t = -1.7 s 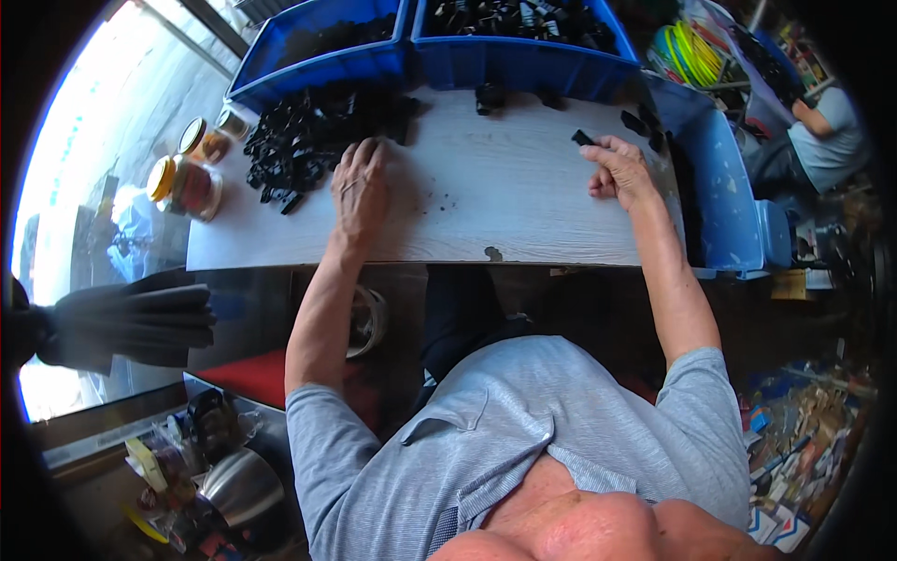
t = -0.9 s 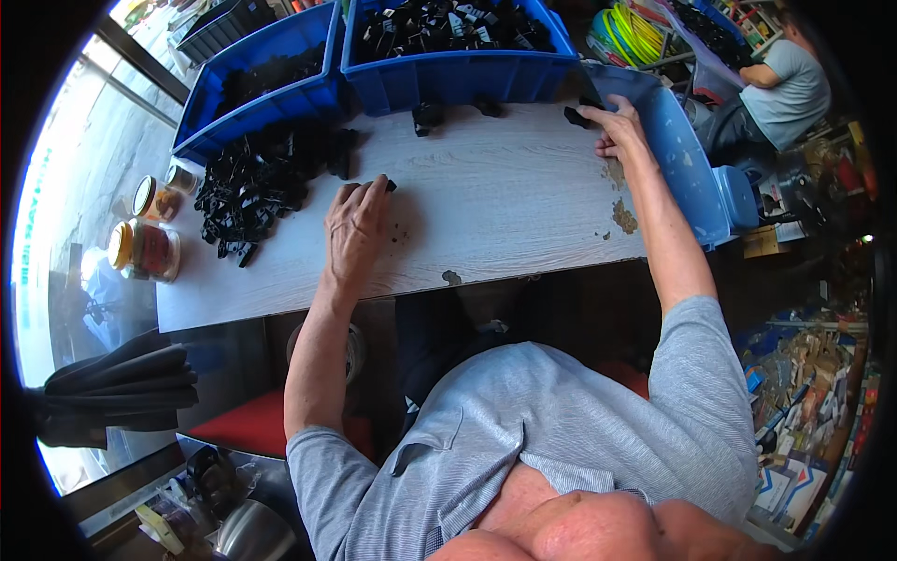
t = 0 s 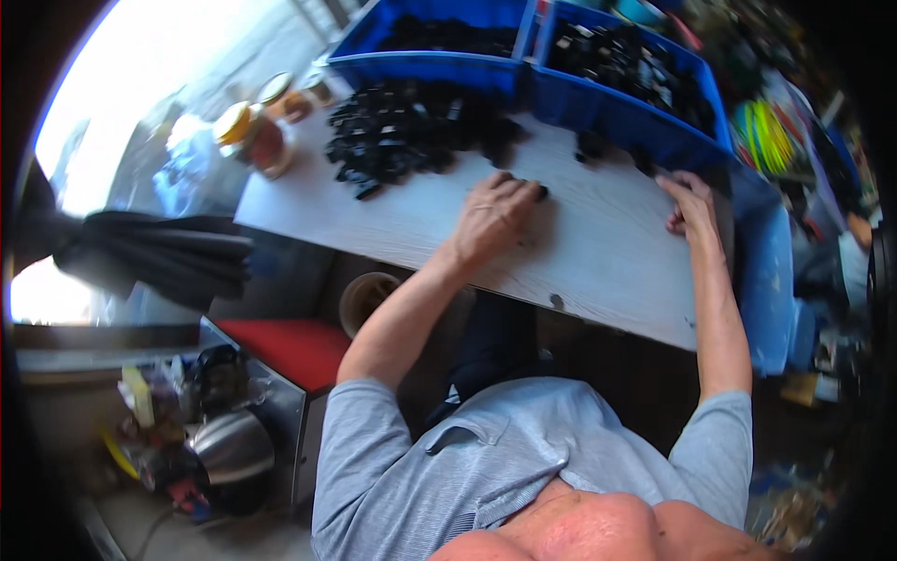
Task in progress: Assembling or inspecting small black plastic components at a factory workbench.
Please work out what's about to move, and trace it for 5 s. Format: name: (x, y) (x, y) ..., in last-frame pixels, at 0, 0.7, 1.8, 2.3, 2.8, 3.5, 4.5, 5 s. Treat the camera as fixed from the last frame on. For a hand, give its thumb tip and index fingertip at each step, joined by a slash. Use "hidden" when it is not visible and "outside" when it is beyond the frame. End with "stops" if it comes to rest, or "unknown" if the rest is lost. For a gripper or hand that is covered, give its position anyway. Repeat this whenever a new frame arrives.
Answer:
black plastic clip: (646, 165) (603, 192) (579, 218) (638, 199) hidden hidden hidden hidden
black plastic insert: hidden hidden hidden (412, 191) (470, 183) (496, 200) (524, 205) (587, 208)
black plastic clip: hidden hidden hidden hidden hidden (602, 160) (590, 202) (605, 209)
left hand: (525, 208)/(535, 187) (530, 198)/(535, 181) (517, 201)/(528, 184) (405, 201)/(407, 183) (466, 203)/(484, 180) (489, 201)/(489, 185) (512, 211)/(517, 194) (572, 206)/(588, 196)
right hand: (661, 177)/(671, 175) (610, 199)/(613, 192) (587, 223)/(592, 208) (638, 202)/(642, 201) (649, 177)/(661, 163) (601, 145)/(608, 147) (596, 211)/(610, 200) (590, 218)/(593, 204)

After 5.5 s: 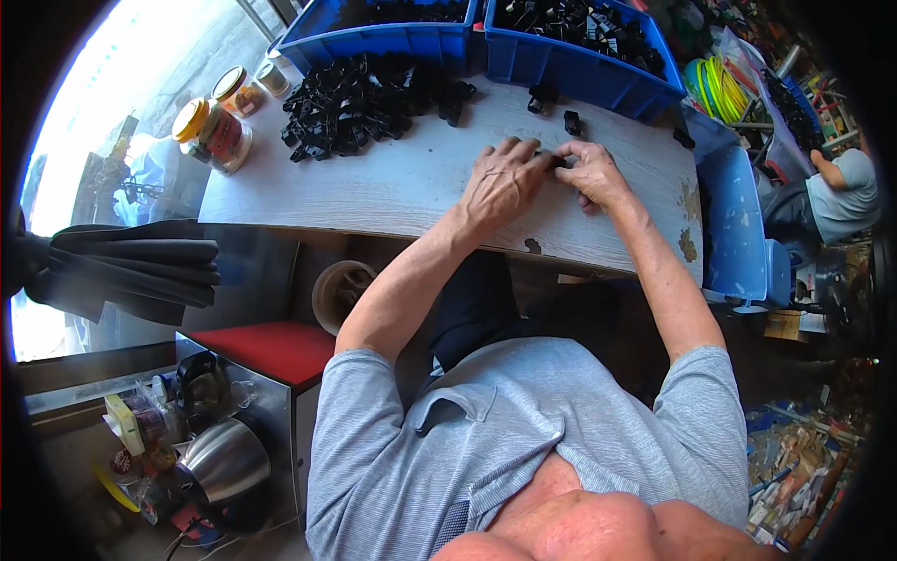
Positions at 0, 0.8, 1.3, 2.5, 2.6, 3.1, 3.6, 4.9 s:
black plastic clip: (573, 123) (573, 123) (572, 119) (555, 155) (557, 156) (554, 158) (552, 149) hidden
black plastic insert: hidden (437, 132) (452, 134) (540, 155) (542, 159) hidden hidden hidden
black plastic insert: hidden hidden (436, 116) (436, 116) (436, 116) (436, 116) hidden (470, 130)
left hand: (536, 171)/(547, 146) (435, 139)/(436, 122) (454, 138)/(446, 130) (524, 156)/(541, 144) (528, 157)/(544, 146) (524, 171)/(551, 150) (446, 128)/(449, 106) (461, 144)/(464, 124)
right hand: (554, 173)/(556, 159) (667, 151)/(670, 154) (569, 124)/(584, 130) (542, 169)/(543, 157) (543, 170)/(542, 157) (544, 173)/(539, 160) (549, 162)/(556, 154) (527, 109)/(544, 114)

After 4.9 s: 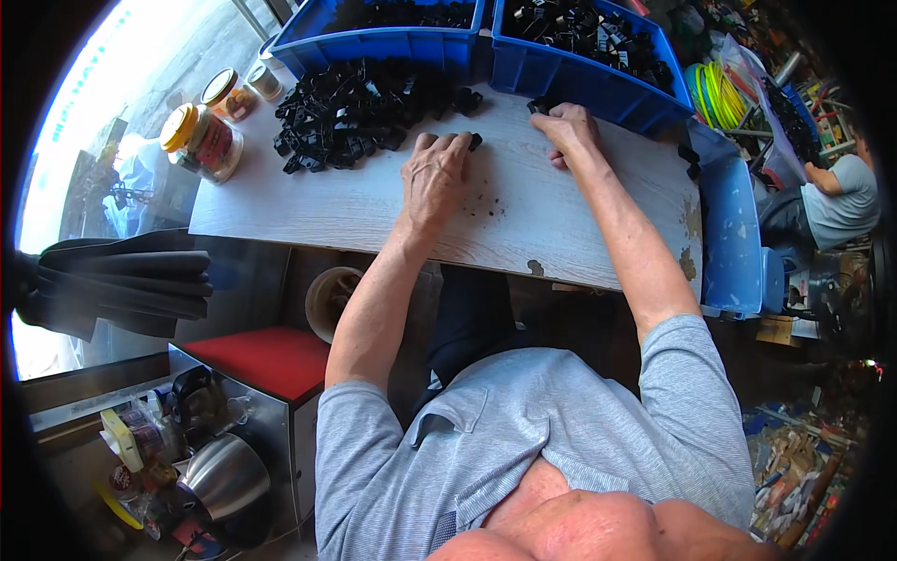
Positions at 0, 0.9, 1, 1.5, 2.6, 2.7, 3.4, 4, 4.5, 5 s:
black plastic clip: (538, 107) (543, 164) (544, 163) (542, 166) hidden hidden hidden hidden hidden hidden
black plastic insert: (474, 142) (528, 165) (529, 166) hidden hidden hidden hidden hidden hidden hidden
black plastic insert: hidden hidden hidden hidden (490, 148) (495, 148) (497, 138) (528, 147) hidden hidden
black plastic clip: hidden (550, 105) (550, 105) (550, 105) (550, 105) (550, 105) (550, 114) (542, 159) (526, 166) (535, 170)
left hand: (463, 155)/(468, 135) (512, 165)/(526, 151) (512, 166)/(526, 152) (511, 180)/(536, 160) (476, 165)/(482, 144) (482, 165)/(488, 145) (494, 150)/(492, 135) (510, 156)/(521, 136) (496, 177)/(517, 156) (499, 187)/(520, 161)
right hand: (533, 120)/(548, 125) (532, 179)/(529, 164) (532, 179)/(529, 164) (530, 179)/(529, 165) (682, 156)/(684, 160) (667, 150)/(670, 152) (549, 117)/(554, 120) (527, 161)/(528, 160) (516, 175)/(511, 156) (516, 180)/(511, 163)

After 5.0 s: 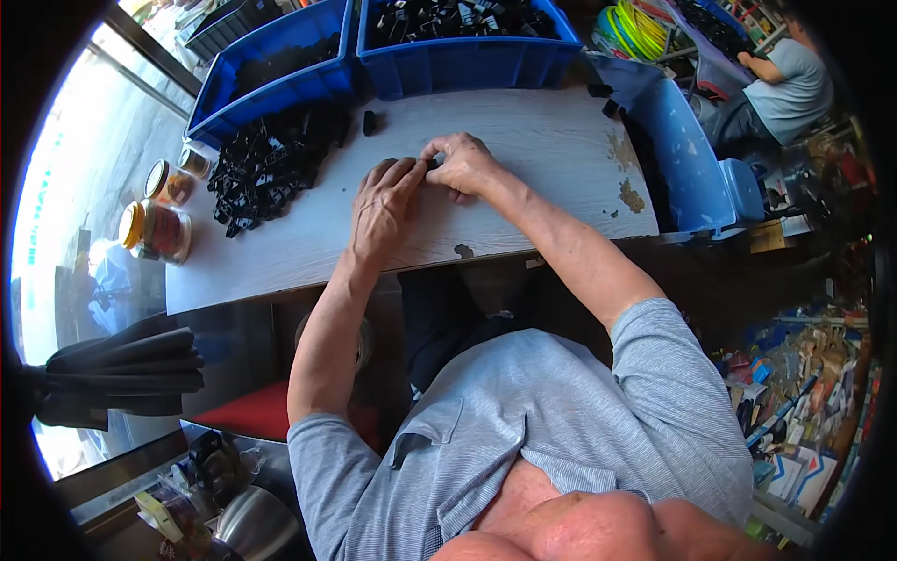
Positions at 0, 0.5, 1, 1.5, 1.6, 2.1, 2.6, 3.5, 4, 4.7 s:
black plastic clip: (433, 161) (626, 121) hidden hidden hidden hidden hidden hidden hidden hidden
black plastic clip: (600, 90) (600, 90) (592, 91) (628, 118) hidden hidden hidden hidden hidden hidden
left hand: (415, 189)/(425, 159) (413, 189)/(414, 161) (406, 186)/(405, 165) (403, 183)/(402, 165) (403, 184)/(402, 166) (410, 171)/(402, 146) (453, 43)/(425, 9) (434, 29)/(419, 22) (421, 29)/(414, 18) (459, 35)/(450, 14)
right hand: (430, 178)/(423, 163) (615, 121)/(626, 120) (573, 96)/(584, 82) (624, 109)/(626, 113) (629, 112)/(631, 114) (595, 90)/(596, 94) (572, 83)/(578, 89) (562, 81)/(567, 88) (553, 81)/(561, 81) (568, 85)/(573, 89)

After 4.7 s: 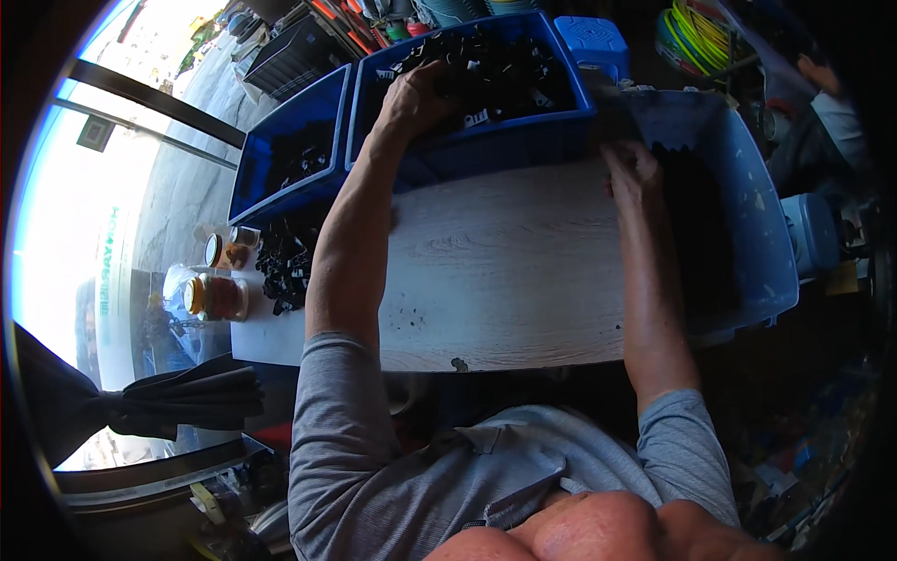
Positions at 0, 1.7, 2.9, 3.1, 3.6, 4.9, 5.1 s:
handful of black plastic parts: (446, 87) (371, 78) (480, 210) stops
handful of black plastic parts: hidden hidden hidden hidden (484, 85) (438, 47) (427, 50)
left hand: (465, 100)/(455, 73) (394, 68)/(389, 57) (495, 139)/(471, 94) (502, 108)/(477, 71) (490, 104)/(484, 64) (458, 65)/(448, 39) (443, 70)/(428, 43)

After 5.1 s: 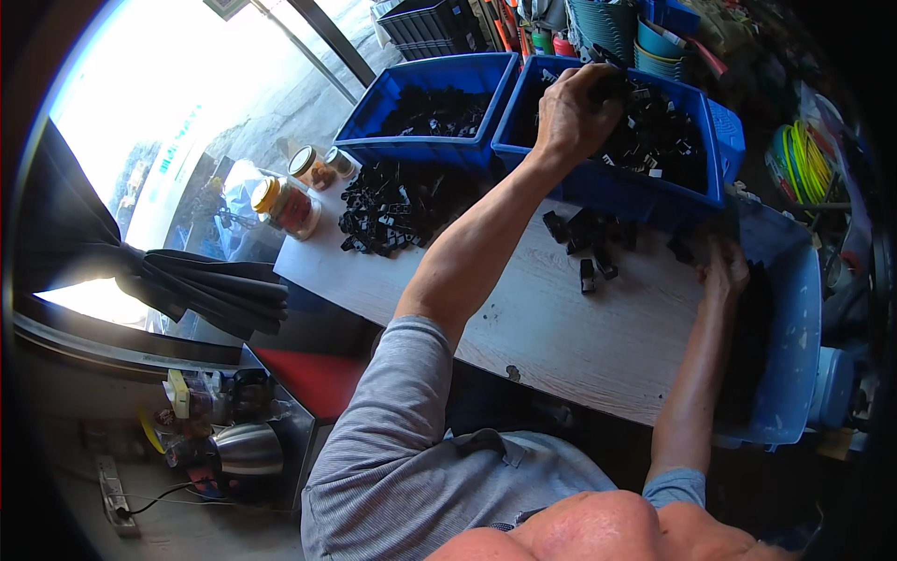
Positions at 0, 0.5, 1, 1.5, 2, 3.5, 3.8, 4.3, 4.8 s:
handful of black plastic parts: (607, 80) (563, 162) (599, 229) (599, 234) (601, 235) (586, 238) stops
left hand: (618, 106)/(613, 74) (579, 182)/(581, 152) (606, 248)/(613, 211) (564, 225)/(585, 199) (568, 223)/(590, 206) (613, 107)/(598, 49) (627, 114)/(625, 70) (615, 125)/(620, 92) (617, 127)/(620, 109)

